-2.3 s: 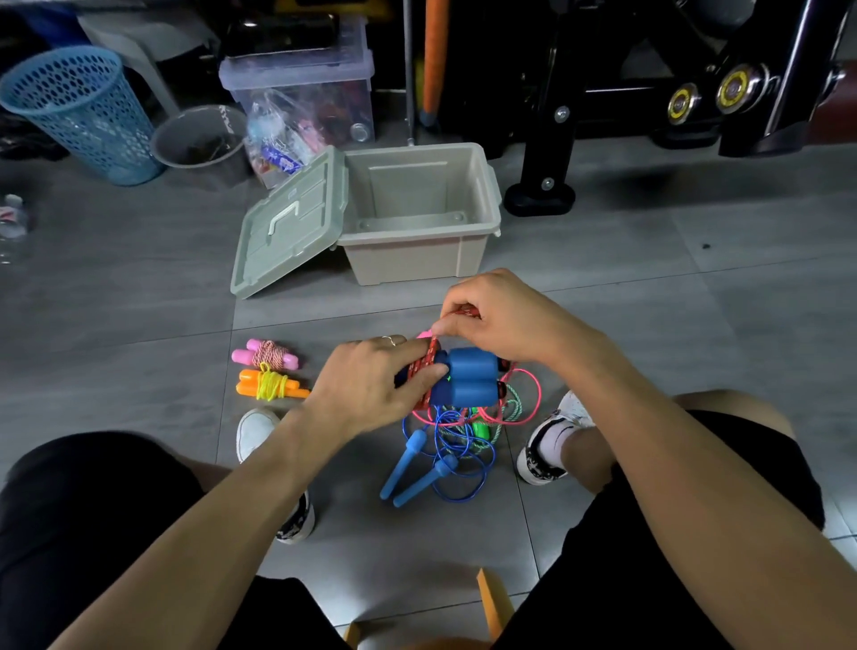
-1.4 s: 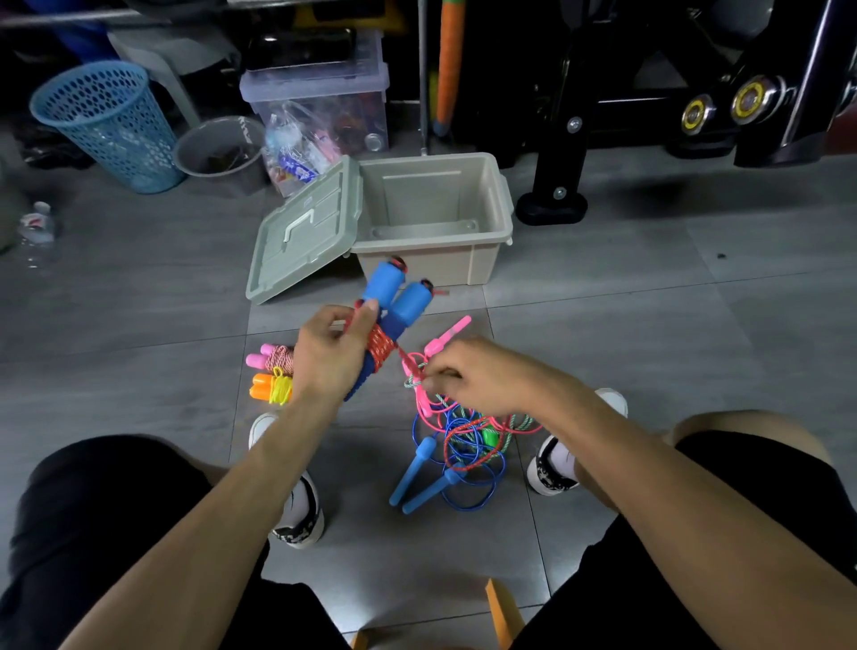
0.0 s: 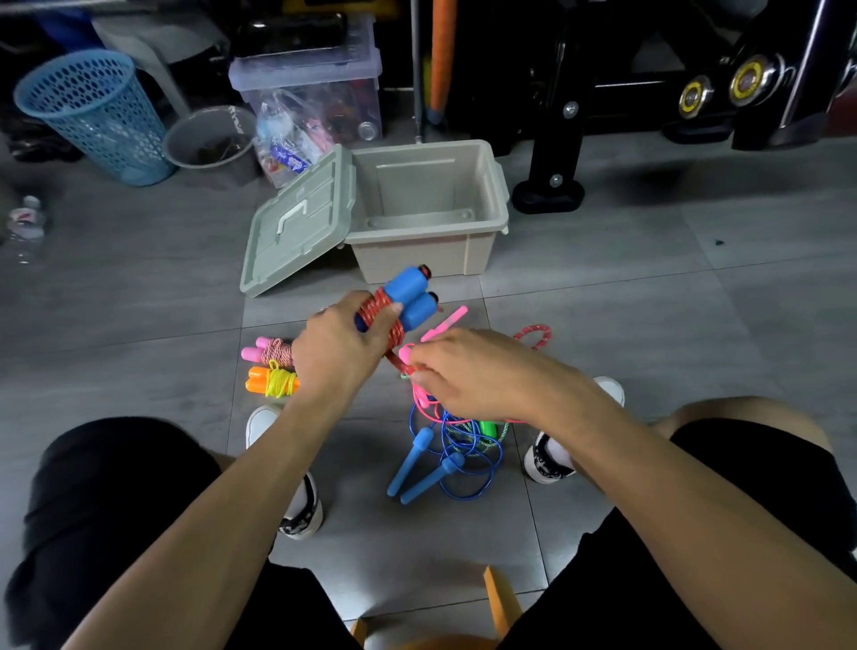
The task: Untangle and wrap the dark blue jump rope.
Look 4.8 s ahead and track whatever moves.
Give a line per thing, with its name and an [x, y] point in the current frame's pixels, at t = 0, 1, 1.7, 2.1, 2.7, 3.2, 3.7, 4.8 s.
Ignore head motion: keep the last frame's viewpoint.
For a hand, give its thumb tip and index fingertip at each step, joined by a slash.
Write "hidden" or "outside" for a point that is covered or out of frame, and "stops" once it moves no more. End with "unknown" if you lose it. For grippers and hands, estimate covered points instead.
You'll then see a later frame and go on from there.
dark blue jump rope with red cord: [388, 312] [378, 316] [383, 289] [402, 288] [408, 298] [407, 294] [407, 301] [429, 320]
left hand: [397, 303]/[379, 308] [373, 297]/[399, 309] [400, 280]/[384, 302] [385, 275]/[404, 287] [407, 298]/[394, 286] [406, 298]/[384, 288] [408, 305]/[385, 289] [416, 320]/[407, 269]
right hand: [417, 363]/[438, 378] [453, 307]/[455, 326] [421, 328]/[453, 355] [434, 279]/[451, 295] [433, 275]/[445, 269] [426, 280]/[431, 287] [415, 319]/[414, 304] [432, 330]/[443, 321]

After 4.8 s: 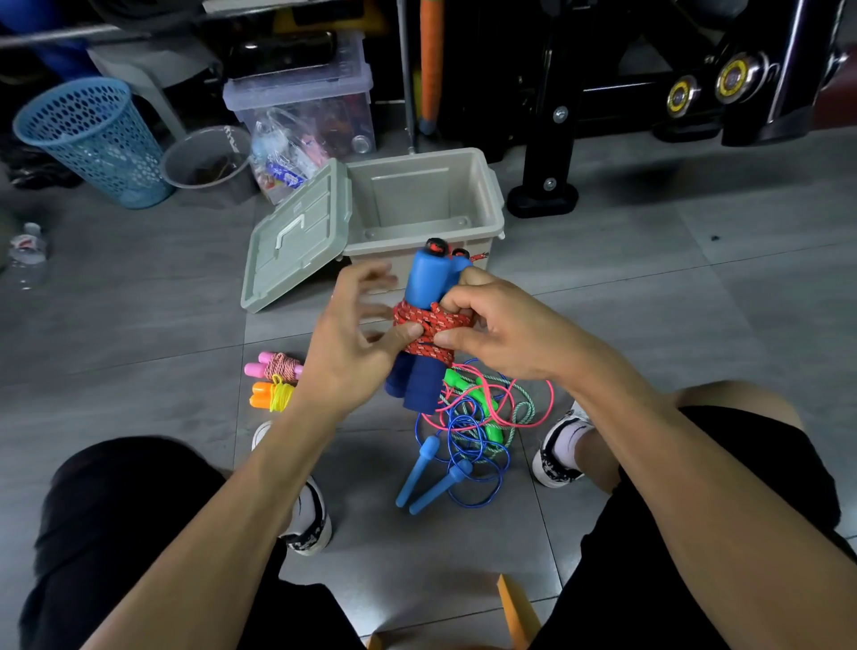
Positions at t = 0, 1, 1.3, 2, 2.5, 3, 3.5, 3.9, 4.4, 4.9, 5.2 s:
dark blue jump rope with red cord: [430, 327] [414, 339] [413, 356] [404, 359] [414, 356] [416, 342] [374, 339] [371, 348] [358, 366] [343, 322] [343, 322]
left hand: [416, 327]/[406, 277] [389, 324]/[402, 317] [397, 333]/[412, 337] [389, 337]/[401, 338] [394, 337]/[406, 333] [401, 327]/[378, 302] [377, 312]/[371, 332] [368, 314]/[371, 325] [360, 354]/[349, 360] [341, 341]/[338, 341] [395, 337]/[402, 332]
right hand: [433, 337]/[444, 327] [428, 322]/[425, 316] [427, 319]/[429, 313] [402, 338]/[405, 331] [411, 342]/[419, 338] [440, 313]/[437, 313] [403, 329]/[417, 349] [407, 343]/[422, 360] [421, 349]/[426, 356] [417, 351]/[415, 351] [457, 337]/[454, 332]

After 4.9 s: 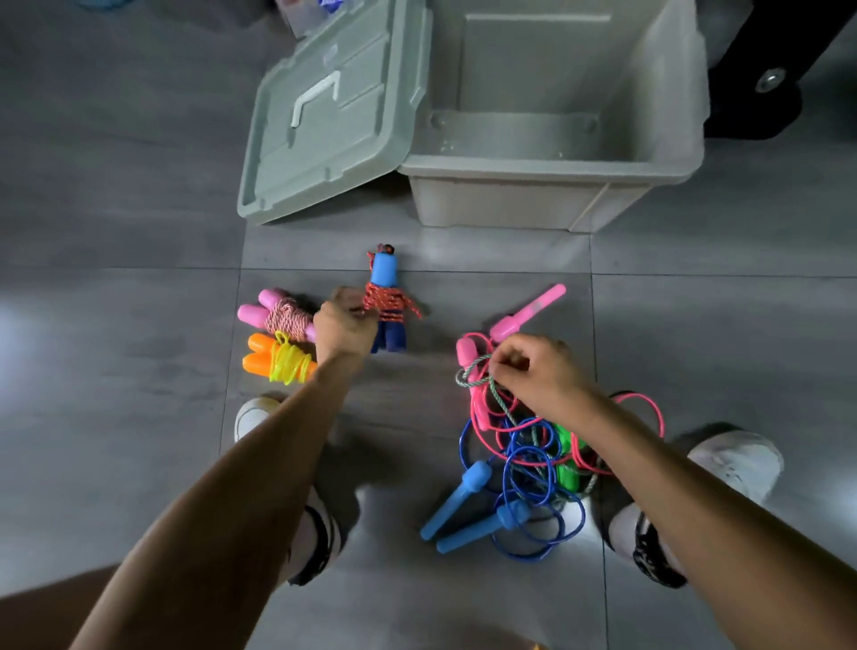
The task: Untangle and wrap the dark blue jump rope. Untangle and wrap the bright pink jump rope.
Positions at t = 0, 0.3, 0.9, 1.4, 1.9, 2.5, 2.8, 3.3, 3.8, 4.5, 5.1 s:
bright pink jump rope: [502, 395] [502, 395] [509, 369] [565, 395] [582, 507] [585, 488] [551, 476] [520, 438] [569, 462] [550, 443] [557, 413]
left hand: [372, 310]/[368, 307] [457, 324]/[469, 320] [526, 324]/[508, 331] [607, 401]/[610, 352] outside/[766, 643] [554, 565]/[635, 460] [488, 492]/[447, 476] [361, 396]/[369, 452] outside [463, 490]/[487, 520] [556, 534]/[624, 617]
right hand: [492, 370]/[491, 374] [561, 357]/[563, 359] [611, 350]/[611, 352] [700, 389]/[689, 378] outside [734, 564]/[685, 572] [693, 531]/[670, 619] [794, 622]/outside [745, 596]/outside outside [688, 568]/outside

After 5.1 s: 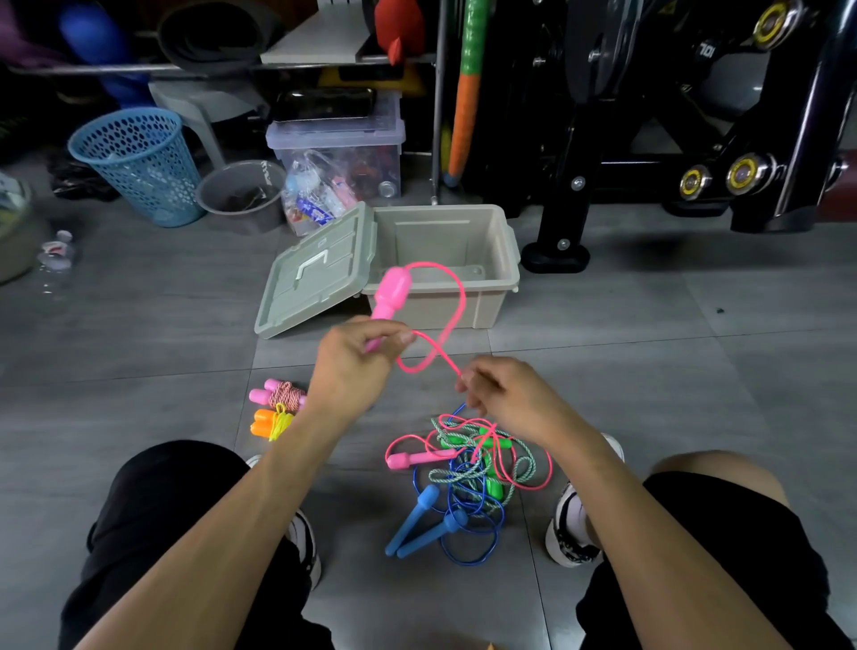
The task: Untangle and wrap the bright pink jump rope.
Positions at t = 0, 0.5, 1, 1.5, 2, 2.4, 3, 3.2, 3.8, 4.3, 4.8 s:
bright pink jump rope: [435, 362] [420, 391] [422, 373] [409, 396] [429, 366] [428, 401] [419, 412] [424, 402] [425, 390] [423, 390] [416, 379]
left hand: [404, 332]/[413, 333] [398, 386]/[404, 374] [410, 343]/[413, 348] [403, 390]/[408, 381] [403, 339]/[410, 345] [436, 391]/[439, 386] [402, 396]/[406, 388] [430, 381]/[434, 376] [402, 395]/[414, 377] [423, 366]/[427, 362] [378, 367]/[379, 377]
right hand: [469, 379]/[461, 399] [482, 350]/[469, 360] [473, 385]/[467, 407] [470, 342]/[463, 357] [482, 394]/[476, 414] [457, 370]/[453, 385] [465, 358]/[452, 367] [453, 365]/[446, 379] [461, 354]/[454, 372] [458, 368]/[451, 389] [480, 373]/[471, 387]

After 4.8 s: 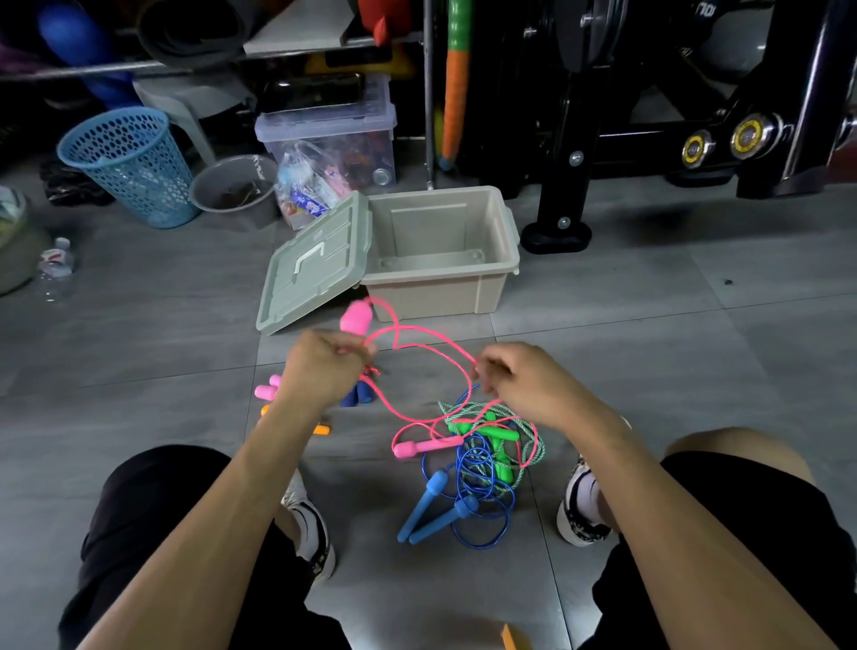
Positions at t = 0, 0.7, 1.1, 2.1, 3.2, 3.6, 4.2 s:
bright pink jump rope: [415, 369] [418, 362] [426, 401] [415, 370] [422, 411] [417, 372] [426, 384]
left hand: [376, 358]/[378, 369] [385, 326]/[396, 337] [434, 385]/[435, 384] [383, 319]/[391, 322] [429, 390]/[431, 380] [385, 333]/[392, 339] [402, 340]/[410, 348]
right hand: [480, 359]/[471, 374] [486, 382]/[481, 400] [437, 369]/[441, 388] [483, 368]/[475, 387] [458, 372]/[458, 385] [474, 387]/[471, 409] [467, 366]/[460, 385]

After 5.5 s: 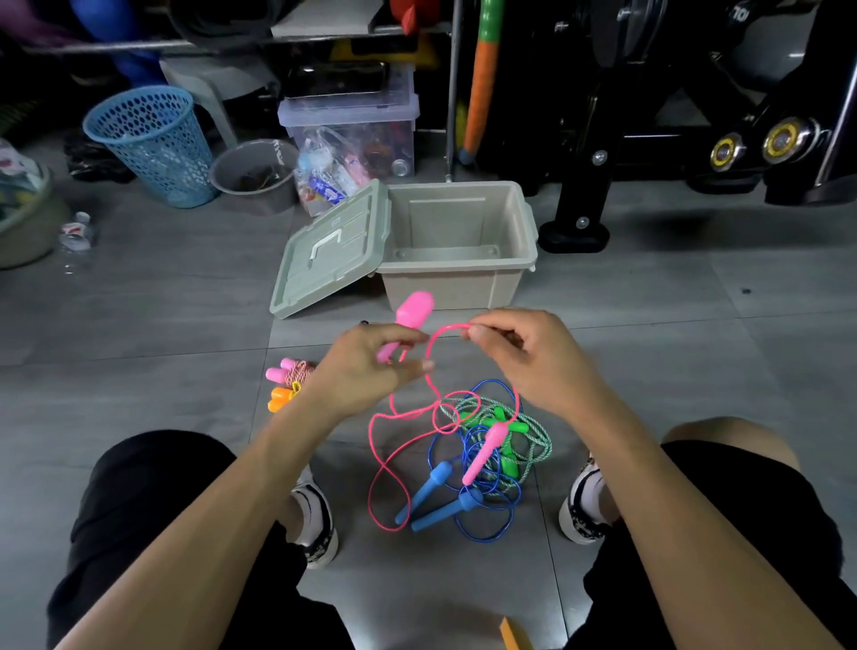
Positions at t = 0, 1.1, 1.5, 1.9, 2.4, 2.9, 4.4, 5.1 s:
bright pink jump rope: [428, 395] [418, 384] [413, 395] [433, 389] [431, 401] [421, 377] [456, 382] [463, 378]
left hand: [426, 366]/[428, 350] [416, 320]/[415, 335] [421, 357]/[421, 348] [436, 333]/[440, 338] [444, 364]/[446, 355] [416, 316]/[421, 322] [462, 366]/[477, 356] [467, 379]/[434, 353]
right hand: [471, 327]/[468, 343] [475, 356]/[465, 369] [474, 335]/[461, 347] [472, 352]/[468, 364] [461, 357]/[465, 373] [475, 373]/[458, 346] [477, 315]/[469, 337] [482, 314]/[475, 342]

